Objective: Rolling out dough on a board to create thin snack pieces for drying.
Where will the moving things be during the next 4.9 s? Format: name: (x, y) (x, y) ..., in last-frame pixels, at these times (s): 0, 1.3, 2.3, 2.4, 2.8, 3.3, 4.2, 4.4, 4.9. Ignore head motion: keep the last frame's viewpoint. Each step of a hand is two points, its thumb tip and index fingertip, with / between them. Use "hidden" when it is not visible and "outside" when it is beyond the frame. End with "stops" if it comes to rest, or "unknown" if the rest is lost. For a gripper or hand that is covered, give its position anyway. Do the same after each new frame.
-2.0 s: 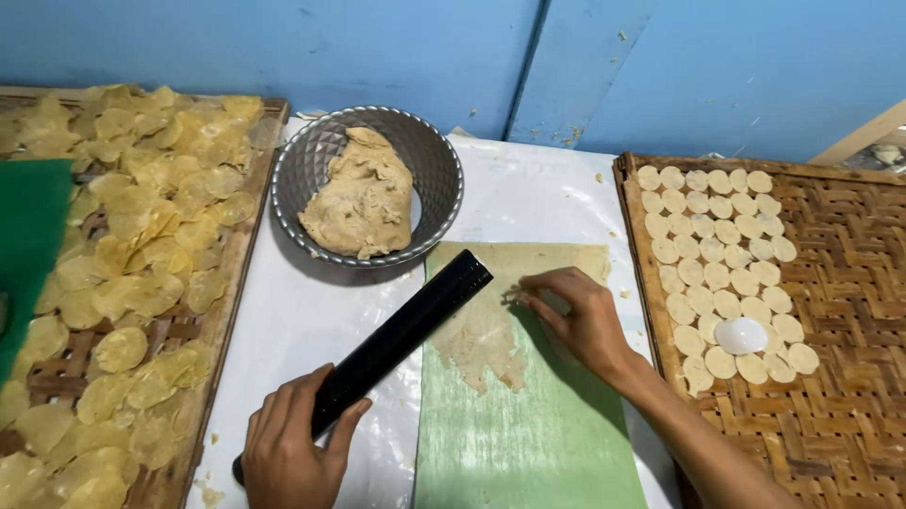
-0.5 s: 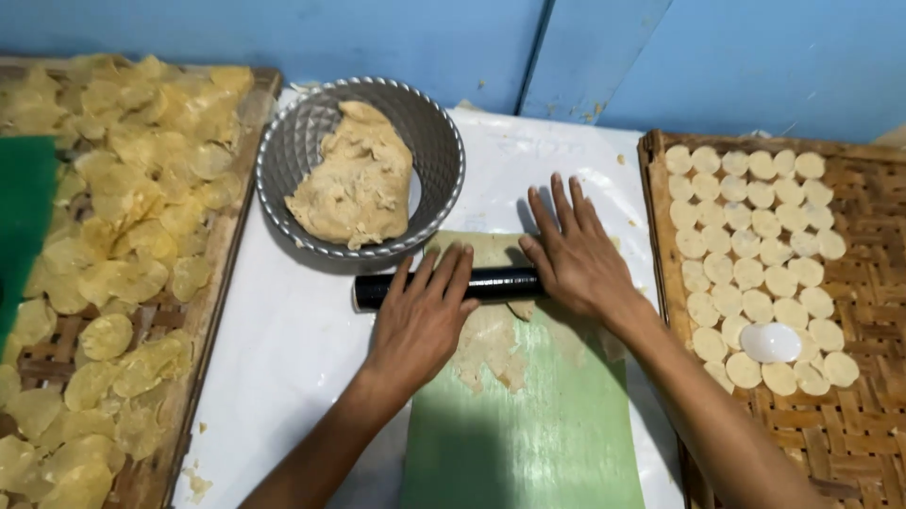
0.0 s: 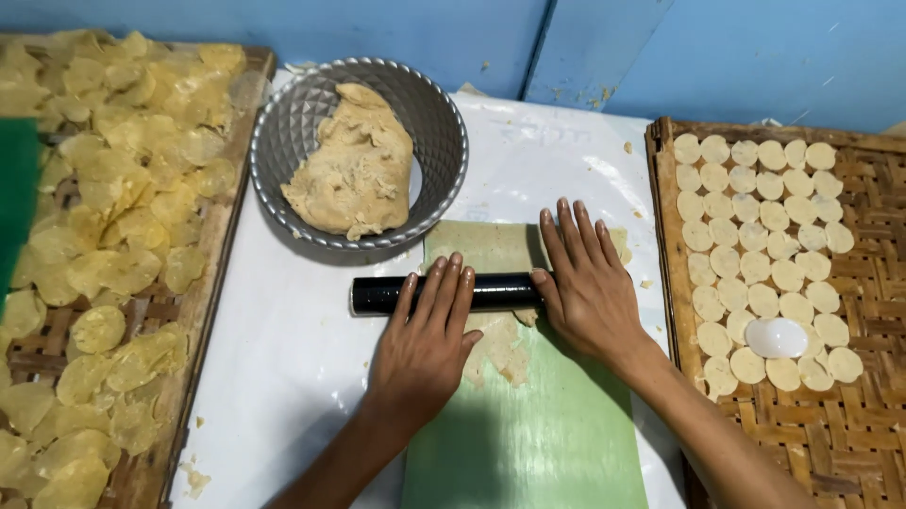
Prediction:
black rolling pin: (484, 291) (491, 301) (490, 297) (493, 308) (493, 299) (492, 276) (502, 312) stops
left hand: (486, 332)/(472, 270) (482, 321)/(484, 281) (486, 316)/(493, 275) (487, 323)/(498, 285) (493, 314)/(494, 268) (511, 284)/(461, 262) (506, 362)/(484, 297) (508, 331)/(484, 289) (512, 306)/(484, 255)
right hand: (531, 269)/(540, 213) (537, 254)/(552, 203) (557, 212)/(554, 176) (547, 246)/(551, 205) (544, 231)/(550, 196) (556, 164)/(562, 150) (538, 286)/(562, 222) (534, 294)/(559, 235) (528, 279)/(547, 227)

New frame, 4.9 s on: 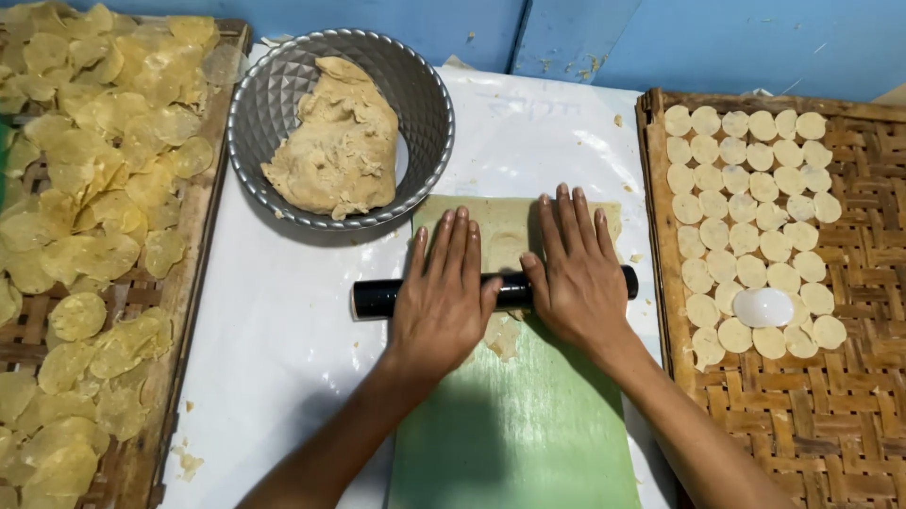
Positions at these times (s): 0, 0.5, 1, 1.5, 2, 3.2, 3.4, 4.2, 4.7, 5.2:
black rolling pin: (494, 290) (505, 338) (500, 380) (475, 237) (480, 256) (503, 365) (508, 401) (497, 239) (501, 282) (506, 325)
left hand: (503, 279)/(475, 228) (516, 406)/(499, 342) (496, 400)/(486, 350) (466, 258)/(463, 215) (476, 309)/(470, 246) (532, 453)/(493, 369) (511, 444)/(489, 392) (486, 256)/(465, 207) (510, 372)/(481, 285) (484, 271)/(452, 219)
right hand: (520, 253)/(539, 200) (540, 375)/(556, 306) (554, 446)/(565, 391) (510, 193)/(516, 177) (504, 230)/(519, 177) (535, 413)/(560, 345) (547, 448)/(569, 395) (483, 176)/(517, 135) (506, 286)/(523, 227) (548, 281)/(549, 233)

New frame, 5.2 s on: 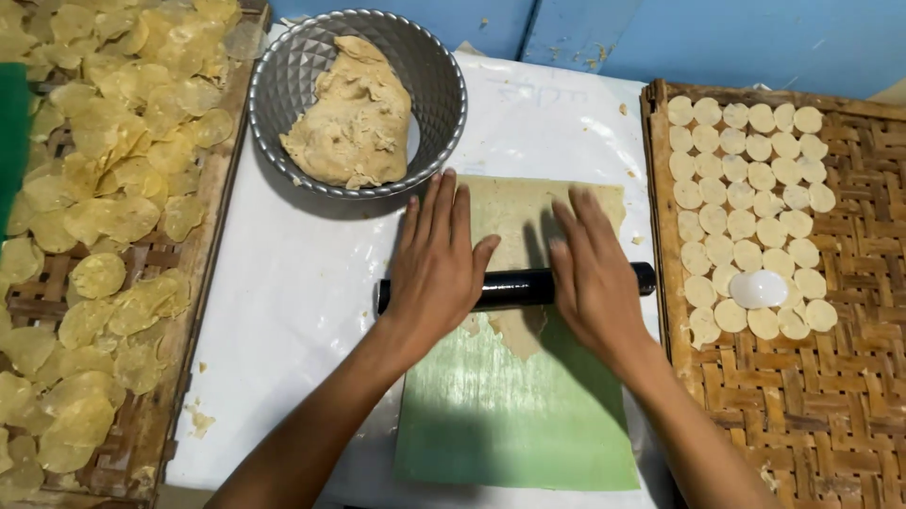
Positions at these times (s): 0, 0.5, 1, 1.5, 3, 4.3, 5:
black rolling pin: (515, 288) (529, 329) (521, 373) (506, 248) (528, 387) (476, 258) (477, 256)
left hand: (495, 237)/(465, 187) (527, 353)/(492, 293) (499, 385)/(511, 356) (514, 241)/(496, 199) (533, 436)/(509, 369) (445, 276)/(445, 244) (450, 275)/(449, 232)
right hand: (557, 246)/(558, 203) (544, 346)/(570, 280) (562, 384)/(563, 336) (523, 202)/(544, 157) (539, 464)/(561, 372) (367, 136)/(378, 140) (391, 65)/(390, 57)

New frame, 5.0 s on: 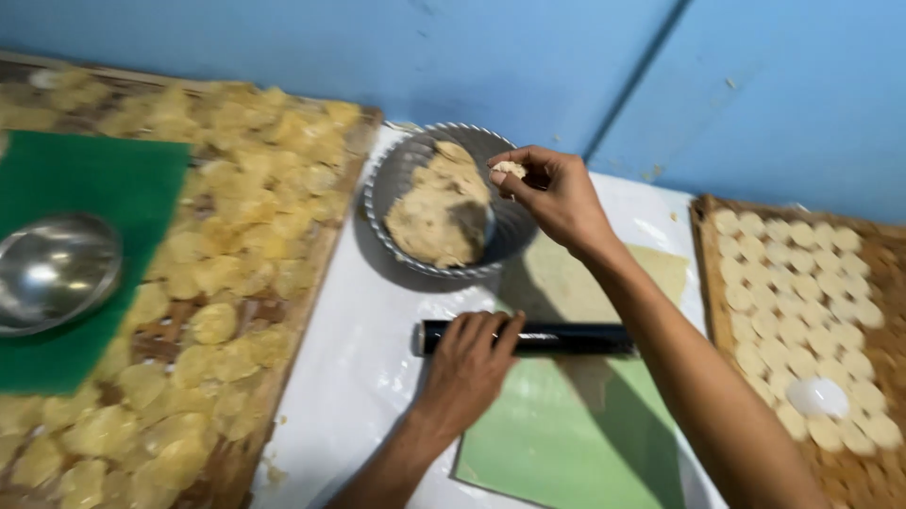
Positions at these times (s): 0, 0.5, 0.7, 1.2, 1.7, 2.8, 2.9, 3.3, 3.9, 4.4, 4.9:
black rolling pin: (545, 339) (541, 310) (548, 307) (557, 310) (565, 333) (557, 312) (555, 313) (555, 314) (565, 306) (504, 253) (565, 233)
small steel bowl: (51, 273) (51, 273) (51, 273) (51, 273) (51, 273) (51, 273) (51, 273) (51, 273) (51, 273) (51, 273) (42, 255)
small piece of dough: (508, 170) (675, 320) (627, 334) (614, 334) hidden (617, 345) stops
left hand: (517, 355)/(521, 314) (514, 327)/(507, 302) (518, 328)/(509, 298) (528, 330)/(522, 300) (535, 352)/(542, 315) (549, 330)/(540, 276) (546, 331)/(538, 280) (547, 332)/(537, 285) (555, 337)/(525, 298) (487, 285)/(501, 307) (471, 286)/(472, 268)
right hand: (492, 174)/(490, 168) (679, 339)/(669, 319) (629, 336)/(642, 318) (613, 350)/(616, 333) (656, 354)/(664, 335) (657, 321)/(651, 293) (652, 333)/(643, 307) (660, 341)/(643, 329) (623, 350)/(619, 339) (569, 339)/(592, 318) (104, 243)/(175, 267)

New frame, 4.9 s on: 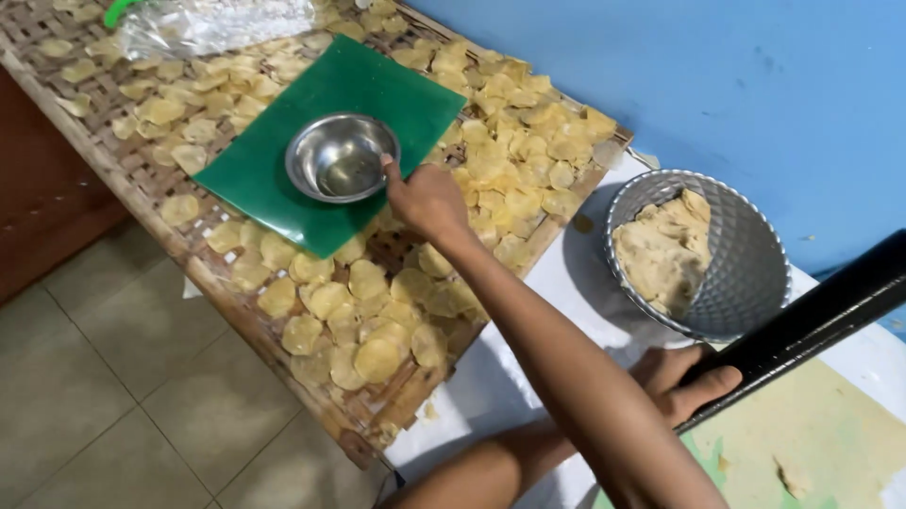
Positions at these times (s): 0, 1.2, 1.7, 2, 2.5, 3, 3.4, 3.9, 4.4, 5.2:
black rolling pin: (793, 334) (767, 351) (748, 349) (727, 356) (811, 491) (841, 405) (883, 415) (818, 342) (856, 359) (765, 381)
small steel bowl: (343, 157) (511, 198) (511, 198) (511, 198) (511, 198) (511, 198) (511, 198) (511, 198) (498, 206) (563, 129)
left hand: (654, 337)/(651, 320) (686, 340)/(684, 348) (705, 367)/(702, 385) (729, 414)/(714, 379) outside/(776, 468) (756, 416)/(726, 437) (800, 428)/(780, 441) outside/(850, 391) (485, 238)/(499, 267) (548, 137)/(555, 166)
right hand: (377, 164)/(401, 203) (495, 243)/(506, 218) (533, 215)/(550, 203) (876, 302)/(882, 308) (891, 381)/outside (766, 407)/(763, 406) (792, 429)/(783, 420) (710, 481)/(723, 505) (762, 500)/(756, 492) outside

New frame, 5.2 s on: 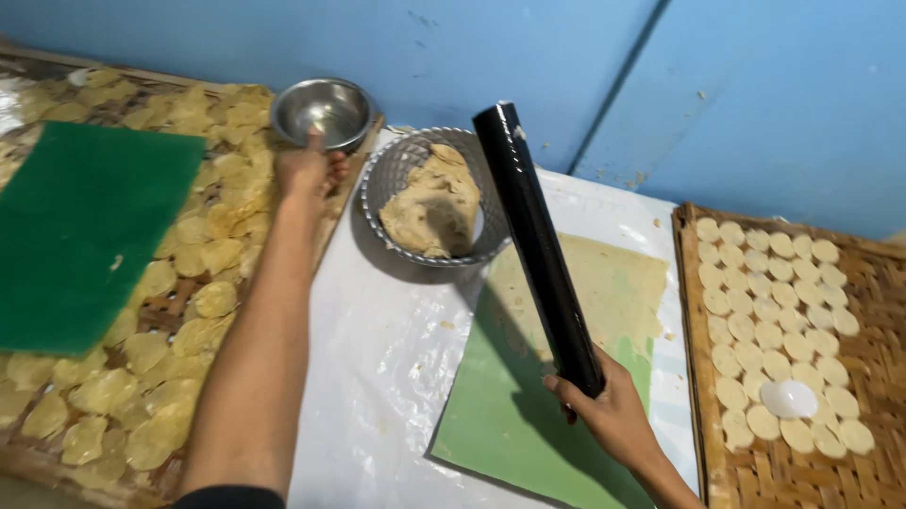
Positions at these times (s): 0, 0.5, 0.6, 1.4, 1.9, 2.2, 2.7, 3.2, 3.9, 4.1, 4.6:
black rolling pin: (542, 262) (543, 272) (557, 289) (558, 314) (553, 298) (554, 319) (557, 327) (565, 364) (550, 326) (549, 326) (548, 358)
small steel bowl: (323, 115) (348, 118) stops
left hand: (316, 127)/(335, 150) (569, 315)/(553, 300) (560, 334)/(539, 307) (545, 333)/(545, 298) (560, 300)/(544, 254) (560, 352)/(549, 296) (565, 310)/(545, 265) (567, 423)/(566, 368) (534, 343)/(546, 299) (561, 321)/(543, 279) (541, 374)/(548, 334)
right hand: (546, 380)/(565, 379) (492, 400)/(501, 376) (503, 427)/(510, 421) (635, 293)/(639, 302) (592, 235)/(609, 212) (585, 288)/(609, 246) (600, 291)/(631, 251) (627, 392)/(638, 337) (598, 280)/(612, 257) (595, 293)/(613, 260) (620, 354)/(625, 317)

